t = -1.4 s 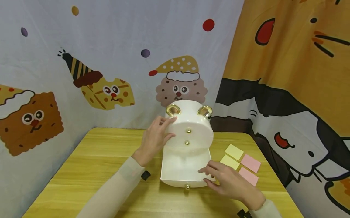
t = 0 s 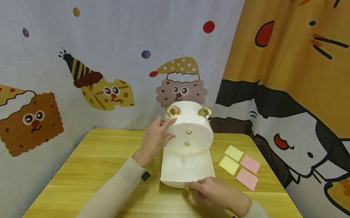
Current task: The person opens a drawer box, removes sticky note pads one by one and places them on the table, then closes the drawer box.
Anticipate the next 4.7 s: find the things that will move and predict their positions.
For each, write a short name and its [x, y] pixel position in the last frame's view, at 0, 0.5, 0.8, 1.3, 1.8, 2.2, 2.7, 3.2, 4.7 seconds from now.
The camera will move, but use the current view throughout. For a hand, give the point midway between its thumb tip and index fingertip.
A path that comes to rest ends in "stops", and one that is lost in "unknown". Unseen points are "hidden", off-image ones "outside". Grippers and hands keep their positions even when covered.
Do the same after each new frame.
white drawer with gold knob: [187, 173] [187, 173] [187, 172] [188, 171] [188, 169] [188, 168] [187, 166] [187, 162] [183, 155]
right hand: [191, 192] [187, 194] [186, 194] [190, 193] [190, 187] [190, 187] [189, 183] [188, 176] [187, 164]

